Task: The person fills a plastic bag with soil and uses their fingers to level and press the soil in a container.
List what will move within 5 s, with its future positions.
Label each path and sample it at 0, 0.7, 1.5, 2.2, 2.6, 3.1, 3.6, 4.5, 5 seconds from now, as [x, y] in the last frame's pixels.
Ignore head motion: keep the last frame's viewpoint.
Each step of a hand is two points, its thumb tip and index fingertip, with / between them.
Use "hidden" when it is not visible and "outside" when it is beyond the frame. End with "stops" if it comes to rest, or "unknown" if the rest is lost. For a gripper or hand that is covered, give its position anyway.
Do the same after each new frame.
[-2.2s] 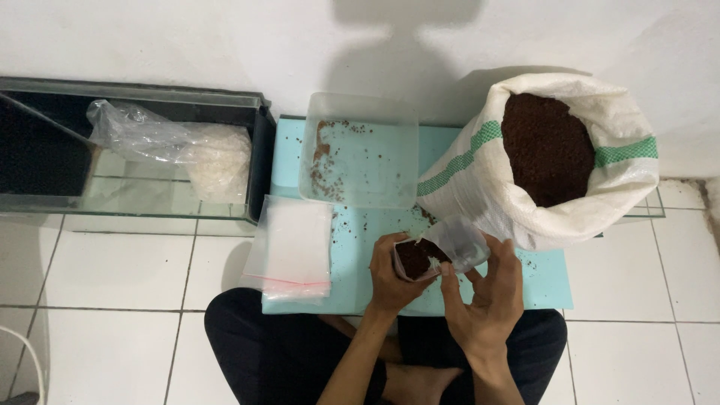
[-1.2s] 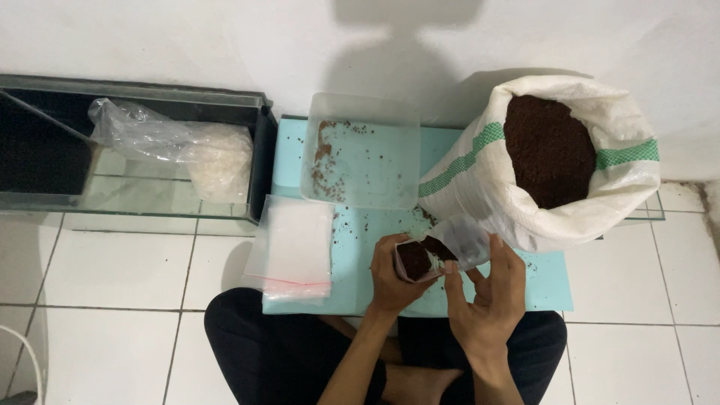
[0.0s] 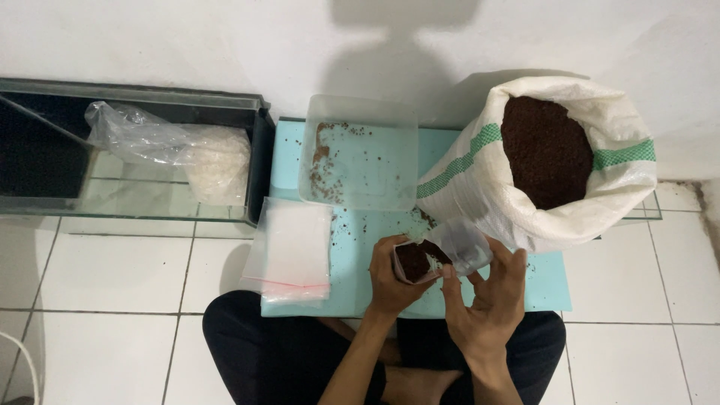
right hand: [448, 272]/[522, 255] [450, 262]/[476, 241] [447, 269]/[483, 246] [446, 277]/[534, 265] [447, 267]/[470, 246] [453, 268]/[492, 244] [450, 270]/[494, 247] [447, 271]/[512, 253] [450, 264]/[473, 244]

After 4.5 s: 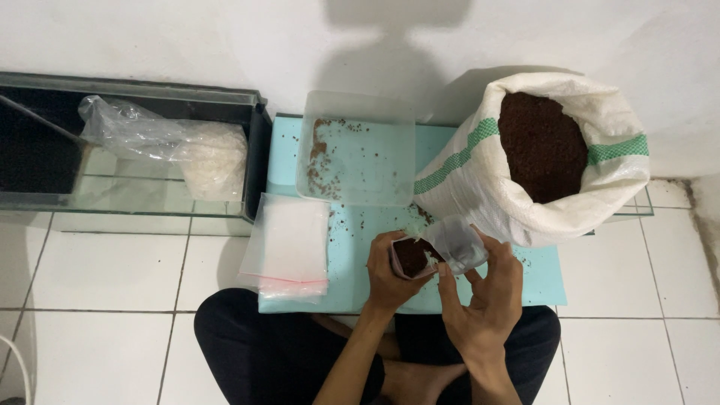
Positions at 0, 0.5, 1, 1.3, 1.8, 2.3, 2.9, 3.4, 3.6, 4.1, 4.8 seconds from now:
right hand: [443, 268]/[508, 249] [447, 260]/[470, 240] [454, 261]/[483, 239] [453, 266]/[507, 245] [449, 268]/[524, 255] [446, 265]/[465, 244] [451, 264]/[489, 241] [450, 266]/[493, 243] [447, 266]/[492, 243] [447, 266]/[492, 243] [447, 267]/[498, 246]

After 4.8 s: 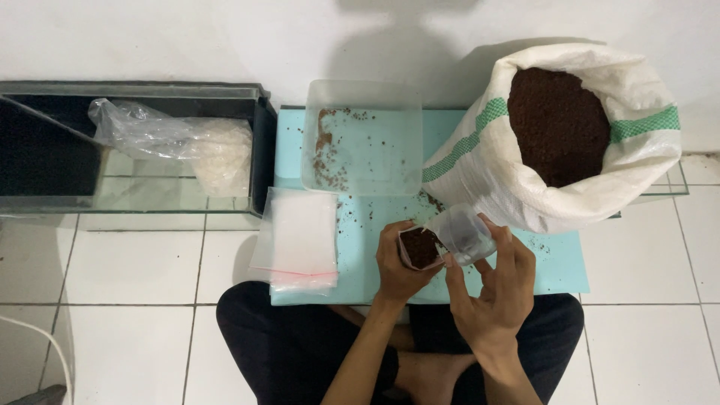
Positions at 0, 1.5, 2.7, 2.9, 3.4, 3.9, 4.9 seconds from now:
right hand: [453, 255]/[504, 232] [454, 257]/[501, 231] [449, 261]/[522, 240] [446, 260]/[489, 231] [450, 253]/[472, 235] [450, 256]/[489, 231] [451, 258]/[508, 249]

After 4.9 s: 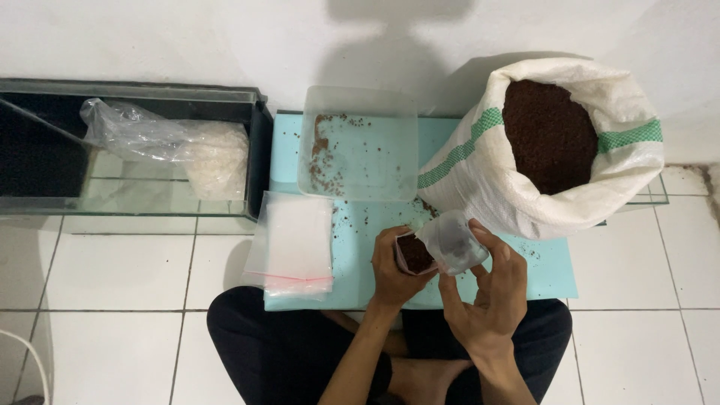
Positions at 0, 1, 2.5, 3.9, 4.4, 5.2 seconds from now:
clear plastic scoop cup: [452, 242] [451, 237] [449, 243] [437, 244] [445, 241] [444, 247]
right hand: [447, 262]/[504, 252] [449, 258]/[479, 235] [451, 260]/[486, 239] [439, 262]/[453, 245] [442, 260]/[478, 236] [447, 267]/[489, 252]

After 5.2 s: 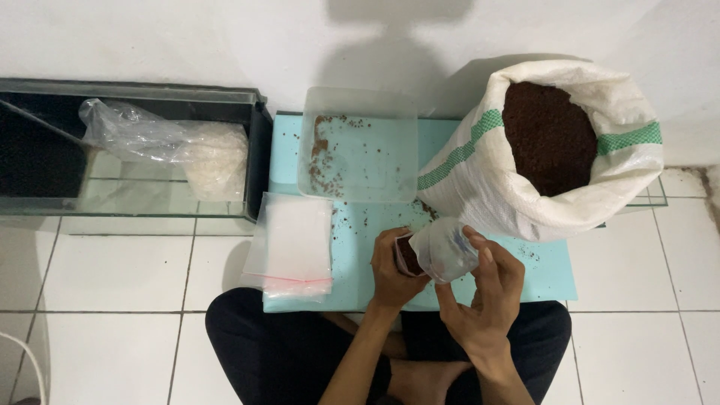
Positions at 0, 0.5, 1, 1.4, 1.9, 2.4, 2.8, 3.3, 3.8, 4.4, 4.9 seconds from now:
clear plastic scoop cup: [443, 249] [437, 247] [448, 242] [455, 244] [473, 248] [502, 238] [605, 131] [566, 92] [560, 120] [569, 109] [564, 151]
left hand: [442, 260]/[408, 234] [439, 261]/[407, 232] [442, 262]/[406, 233] [444, 264]/[406, 232] [441, 248]/[405, 226] [440, 253]/[399, 231] [444, 256]/[402, 228] [445, 255]/[405, 228] [447, 251]/[409, 225] [445, 254]/[402, 224] [440, 250]/[396, 225]
right hand: [446, 268]/[489, 253] [435, 264]/[446, 251] [444, 261]/[481, 238] [450, 266]/[487, 240] [470, 270]/[512, 245] [495, 259]/[547, 240] [600, 140]/[648, 108] [566, 108]/[553, 93] [553, 128]/[560, 96] [592, 98]/[570, 98] [593, 147]/[557, 129]

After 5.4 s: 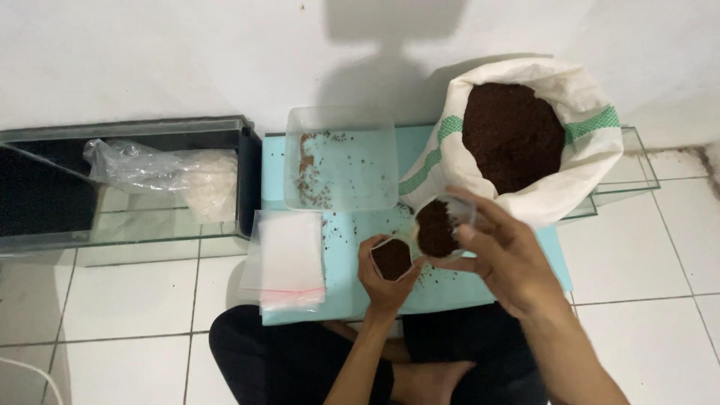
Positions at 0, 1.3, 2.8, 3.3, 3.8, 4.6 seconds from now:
clear plastic scoop cup: [443, 226] [426, 227] stops
right hand: [460, 231]/[449, 192] [425, 245]/[448, 200] [423, 250]/[458, 202] [421, 250]/[455, 206] [424, 253]/[462, 208] [424, 254]/[491, 213]

